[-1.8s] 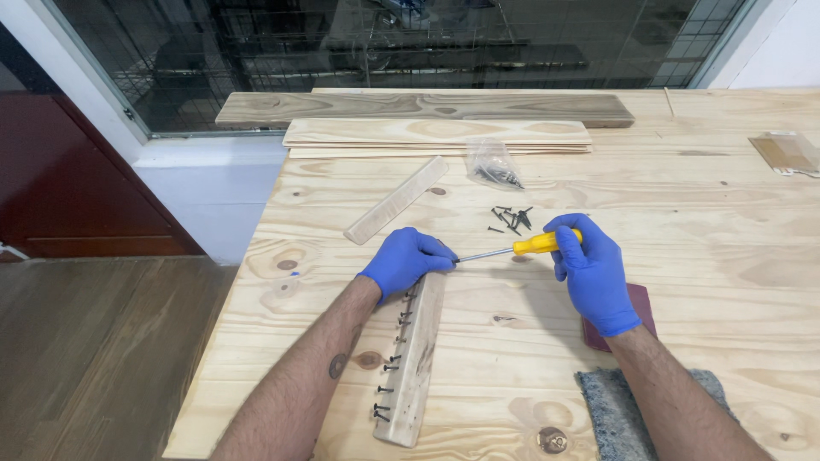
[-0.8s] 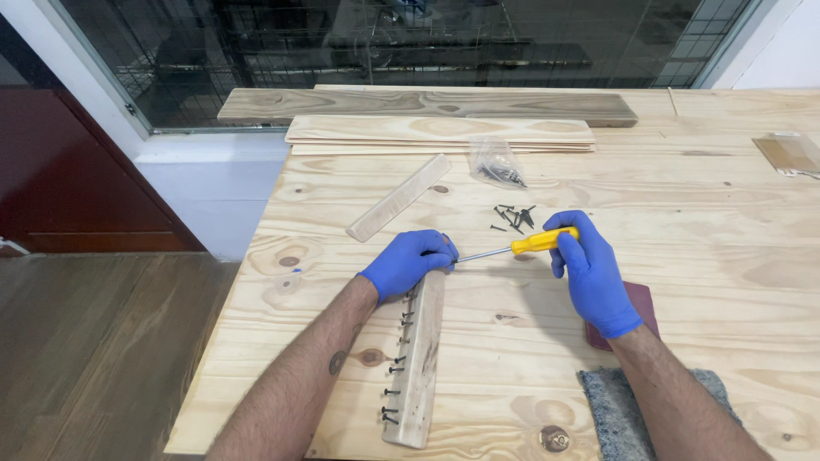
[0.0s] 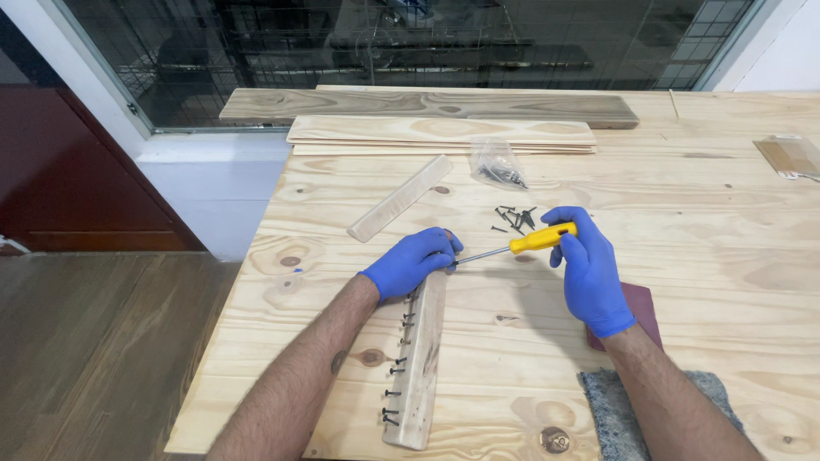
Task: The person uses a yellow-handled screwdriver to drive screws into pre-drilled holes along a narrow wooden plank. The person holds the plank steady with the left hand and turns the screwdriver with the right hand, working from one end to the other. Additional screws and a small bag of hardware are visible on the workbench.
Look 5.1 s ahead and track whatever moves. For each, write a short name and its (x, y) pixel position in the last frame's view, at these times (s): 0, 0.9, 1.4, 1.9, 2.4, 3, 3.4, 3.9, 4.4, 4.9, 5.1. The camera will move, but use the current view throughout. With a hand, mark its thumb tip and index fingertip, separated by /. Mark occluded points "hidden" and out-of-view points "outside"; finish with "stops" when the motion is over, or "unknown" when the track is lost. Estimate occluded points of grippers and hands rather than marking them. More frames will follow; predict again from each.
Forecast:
left hand: (449, 260)/(447, 266) (450, 260)/(450, 269) (451, 261)/(451, 269) (451, 259)/(451, 268) (450, 258)/(451, 270) (449, 256)/(455, 262) (438, 249)/(432, 236) (419, 335)/(428, 266) (418, 335)/(425, 262) stops
right hand: (566, 229)/(547, 228) (560, 226)/(549, 232) (562, 229)/(555, 238) (561, 228)/(552, 243) (561, 230)/(559, 247) (558, 236)/(559, 252) (563, 238)/(553, 234) (561, 234)/(548, 228) (563, 233)/(549, 207) (545, 240)/(541, 220) (557, 231)/(555, 199)

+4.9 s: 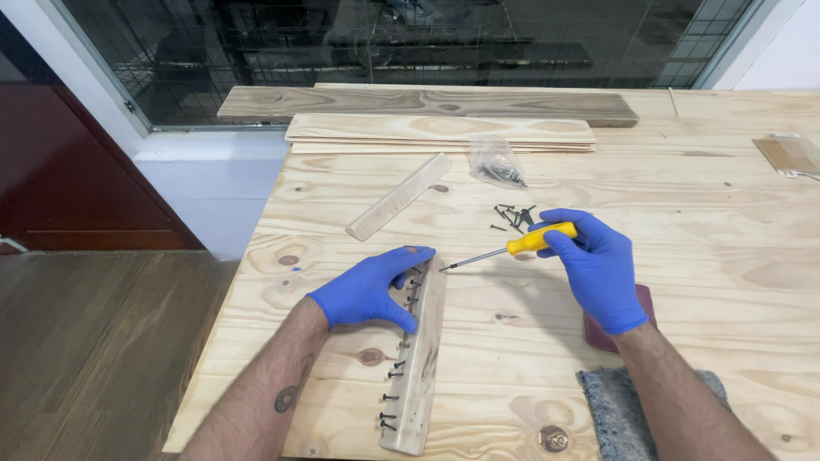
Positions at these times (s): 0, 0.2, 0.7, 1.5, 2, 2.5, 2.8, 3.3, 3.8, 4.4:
right hand: (544, 237)/(540, 217) (556, 228)/(554, 196) (556, 231)/(560, 212) (556, 231)/(563, 216) (560, 234)/(566, 213) (564, 230)/(561, 206) (555, 233)/(565, 217) (564, 232)/(564, 210) (565, 231)/(563, 208) (560, 229)/(558, 213)

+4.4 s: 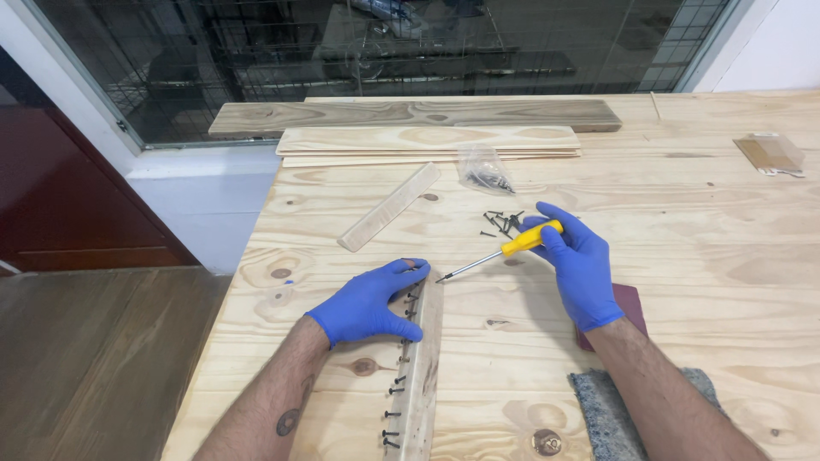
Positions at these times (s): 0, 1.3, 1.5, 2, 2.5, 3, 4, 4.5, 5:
yellow-handled screwdriver: (509, 248) (508, 250) (506, 245) (508, 245) (557, 224) (532, 226) (523, 255) (502, 250) (495, 258)
narrow wooden plank studded with screws: (422, 365) (422, 365) (422, 365) (423, 366) (420, 330) (418, 301) stops
black screw: (441, 279) (436, 280) (443, 278) (437, 281) (439, 236) stops
black screw: (488, 234) (488, 234) (488, 234) (488, 234) (488, 234) hidden hidden hidden (416, 255)
right hand: (544, 234)/(542, 218) (540, 235)/(546, 223) (543, 231)/(541, 217) (545, 229)/(544, 214) (596, 213)/(603, 199) (563, 231)/(576, 202) (546, 267)/(544, 247) (529, 260)/(518, 244) (520, 266)/(508, 253)

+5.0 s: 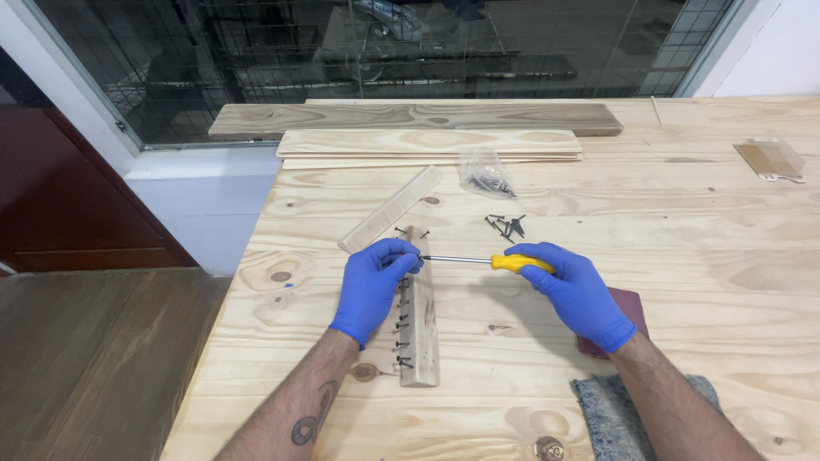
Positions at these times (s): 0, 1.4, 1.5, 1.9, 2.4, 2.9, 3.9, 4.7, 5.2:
yellow-handled screwdriver: (498, 261) (524, 246) (526, 247) (526, 251) (524, 252) (522, 245) stops
black screw: (419, 257) (447, 244) (452, 249) (454, 255) stops
left hand: (412, 261)/(415, 256) (436, 302)/(417, 266) (440, 309)/(421, 269) (440, 311)/(423, 272) stops
right hand: (524, 269)/(512, 256) (544, 264)/(538, 243) (548, 265)/(542, 243) (549, 267)/(542, 246) (547, 268)/(539, 248) (559, 244)/(553, 231) (572, 234)/(553, 225) (562, 231)/(549, 219) (565, 235)/(546, 209)

